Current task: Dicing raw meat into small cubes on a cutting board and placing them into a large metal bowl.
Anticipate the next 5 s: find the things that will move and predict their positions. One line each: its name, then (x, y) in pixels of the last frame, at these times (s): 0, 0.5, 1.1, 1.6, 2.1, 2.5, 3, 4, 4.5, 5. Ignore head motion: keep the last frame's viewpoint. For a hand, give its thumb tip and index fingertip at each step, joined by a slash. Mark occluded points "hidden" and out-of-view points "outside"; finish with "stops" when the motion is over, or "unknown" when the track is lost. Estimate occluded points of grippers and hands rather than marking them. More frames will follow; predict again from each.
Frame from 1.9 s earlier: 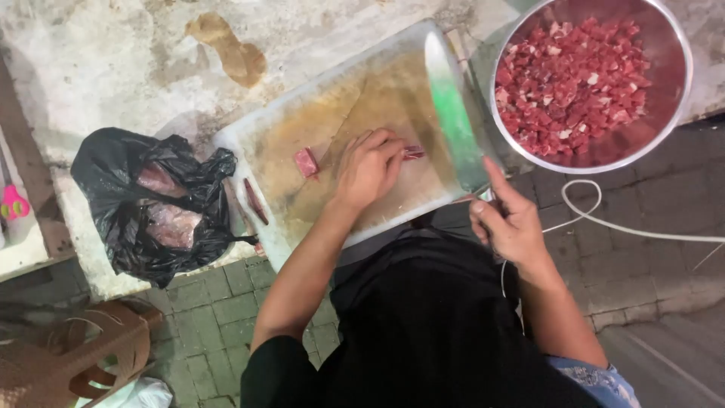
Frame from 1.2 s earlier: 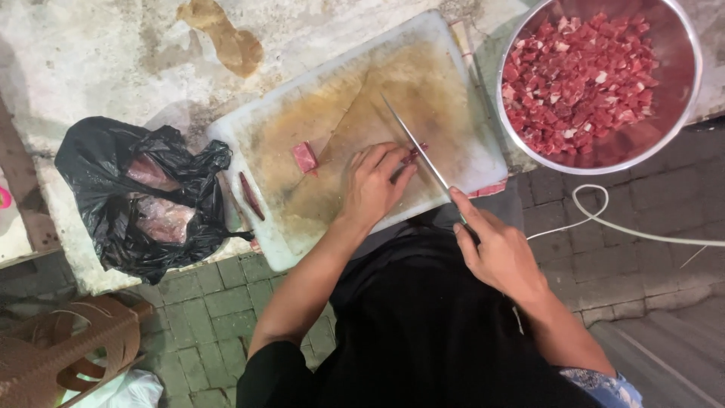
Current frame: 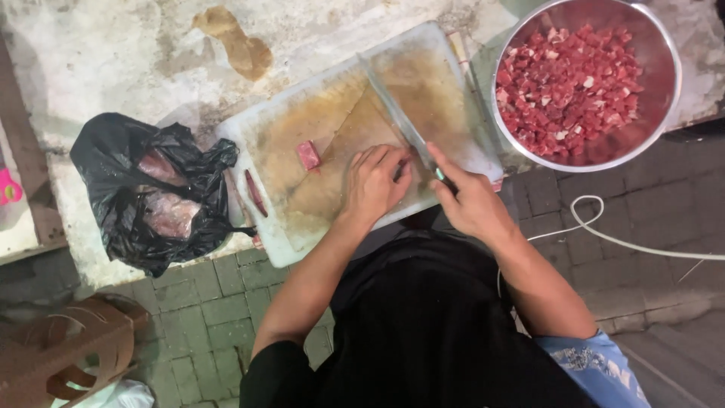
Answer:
large kitchen knife: (409, 131) (427, 161) (484, 134) (474, 127) (436, 110) stops
left hand: (408, 165)/(408, 158) (411, 161)/(406, 160) (429, 151)/(422, 134) (438, 123)/(441, 118) (498, 109)/(484, 76) (421, 145)/(406, 116) (423, 153)/(414, 111) (411, 136)/(406, 104) (427, 136)/(403, 99) (418, 132)/(397, 96)
right hand: (434, 185)/(429, 145) (455, 217)/(448, 181) (490, 200)/(502, 162) (481, 195)/(484, 164) (495, 169)/(497, 157) (423, 170)/(434, 159) (424, 171)/(421, 165) (421, 179)/(427, 173) (423, 179)/(434, 156) (420, 181)/(422, 152)

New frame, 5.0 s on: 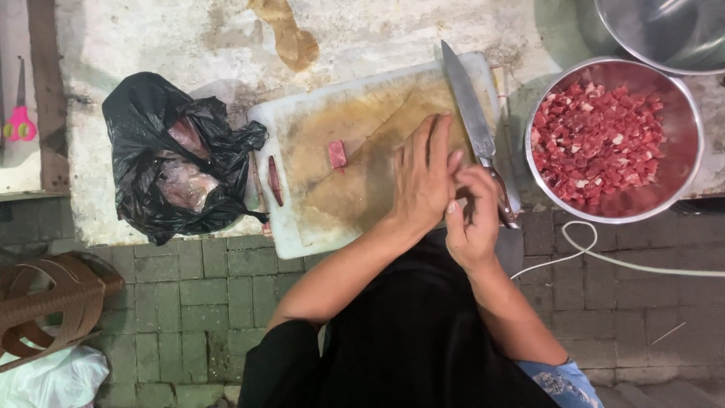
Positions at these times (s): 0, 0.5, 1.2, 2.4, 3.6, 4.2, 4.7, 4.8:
large kitchen knife: (480, 136) (480, 136) (480, 136) (479, 163) (454, 188) (433, 134) (428, 132) (449, 178)
thick chunk of raw meat: (336, 154) (336, 154) (336, 154) (428, 181) (432, 176) (425, 172) stops
left hand: (460, 152)/(448, 115) (449, 154)/(457, 118) (446, 150)/(450, 116) (438, 192)/(435, 171) (441, 176)/(439, 163) (437, 175)/(433, 163) stops
right hand: (454, 199)/(460, 172) (453, 199)/(453, 179) (450, 197)/(453, 176) (482, 226)/(496, 203) (461, 248)/(461, 208) (444, 197)/(436, 161) (441, 194)/(434, 154) (460, 238)/(453, 194)

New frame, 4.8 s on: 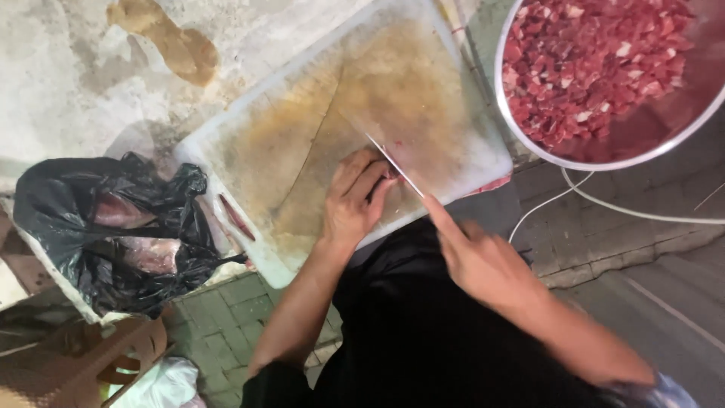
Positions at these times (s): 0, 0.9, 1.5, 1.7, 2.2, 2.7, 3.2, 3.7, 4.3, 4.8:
large kitchen knife: (410, 182) (394, 170) (410, 186) (414, 159) (415, 170) (409, 169) (420, 178) (380, 121) (395, 143) (399, 166)
thick chunk of raw meat: (387, 172) (386, 170) (336, 170) (292, 168) stops
left hand: (397, 177)/(390, 166) (390, 176)/(385, 165) (350, 167)/(337, 156) (295, 180)/(288, 168) (404, 178)/(401, 164) (401, 173)/(400, 166) (403, 168)/(401, 159) (397, 163)/(396, 157) (394, 174)/(394, 169) (395, 172)/(395, 168)
right hand: (445, 238)/(423, 191) (436, 230)/(409, 179) (447, 237)/(431, 189) (457, 216)/(445, 168) (450, 221)/(437, 174) (449, 222)/(433, 180) (460, 233)/(440, 191) (427, 187)/(405, 142) (435, 197)/(420, 141) (441, 218)/(423, 171)

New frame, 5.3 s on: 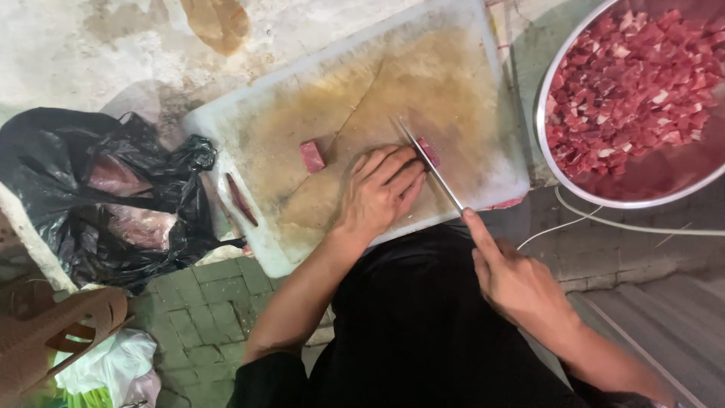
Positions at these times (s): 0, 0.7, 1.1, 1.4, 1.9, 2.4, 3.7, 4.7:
large kitchen knife: (447, 190) (440, 152) (456, 156) (456, 163) (443, 164) (490, 173) (446, 180) (432, 177)
thin slice of raw meat: (427, 153) (424, 174) (429, 183) (429, 177) (429, 166) (435, 175) (426, 182) (417, 192)
fatty strip of raw meat: hidden hidden hidden (402, 162) (348, 167) stops
left hand: (425, 168)/(422, 166) (420, 185)/(420, 182) (422, 184)/(436, 163) (406, 182)/(402, 170) (428, 173)/(427, 142) (441, 182)/(438, 167) (416, 188)/(419, 182) (423, 186)/(423, 186)
right hand: (478, 261)/(470, 212) (455, 206)/(450, 148) (473, 208)/(476, 155) (473, 212)/(476, 160) (458, 214)/(462, 159) (494, 243)/(505, 189) (468, 246)/(463, 189) (457, 231)/(447, 179)

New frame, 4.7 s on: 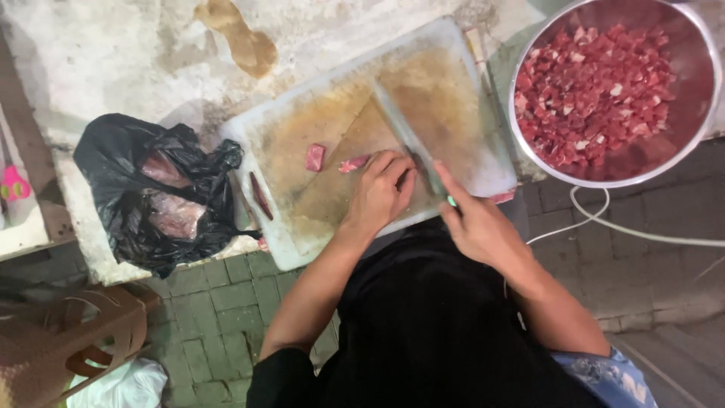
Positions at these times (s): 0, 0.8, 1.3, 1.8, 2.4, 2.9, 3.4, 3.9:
large kitchen knife: (421, 159) (486, 155) (461, 189) (458, 158) (459, 172) (458, 173) (467, 176) (451, 164)
thin slice of raw meat: (409, 172) (457, 148) (535, 110) hidden hidden hidden hidden hidden
fatty strip of raw meat: (353, 163) (353, 163) (353, 163) (359, 156) (437, 157) (431, 151) stops
left hand: (414, 168)/(414, 168) (472, 147)/(475, 140) (541, 111)/(544, 99) (356, 167)/(358, 156) (437, 166)/(439, 161) (436, 167)/(435, 161) stops
right hand: (445, 207)/(435, 161) (495, 214)/(504, 168) (471, 226)/(476, 178) (469, 216)/(479, 168) (479, 235)/(473, 187) (483, 233)/(472, 190) (517, 222)/(487, 189) (478, 223)/(467, 181)

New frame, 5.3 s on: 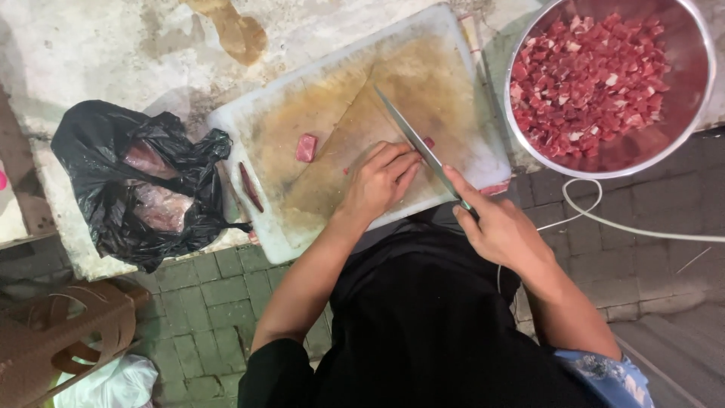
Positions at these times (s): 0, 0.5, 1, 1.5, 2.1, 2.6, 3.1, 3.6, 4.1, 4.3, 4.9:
large kitchen knife: (428, 156) (413, 140) (457, 167) (467, 163) (597, 137) (533, 127) (551, 158) (695, 165) (556, 149) (463, 161) (442, 168)
thick chunk of raw meat: (306, 147) (306, 147) (306, 147) (306, 147) (306, 147) (306, 147) (306, 147) (306, 147) (311, 146) (304, 147) (405, 158)
fatty strip of raw meat: (425, 146) (423, 145) (424, 150) (457, 129) hidden hidden hidden hidden hidden hidden hidden
left hand: (418, 165)/(422, 159) (419, 160)/(420, 157) (418, 163)/(425, 144) (458, 148)/(468, 133) (371, 143)/(372, 132) (347, 173)/(343, 174) (416, 138)/(412, 139) (552, 102)/(568, 82) (311, 119)/(304, 116) (317, 155)/(304, 142) (408, 175)/(393, 147)
right hand: (458, 213)/(445, 169) (446, 201)/(434, 158) (478, 209)/(470, 167) (484, 219)/(486, 174) (553, 216)/(612, 184) (515, 212)/(557, 171) (530, 230)/(573, 192) (584, 240)/(664, 224) (524, 227)/(573, 189) (472, 226)/(486, 182) (458, 227)/(460, 184)

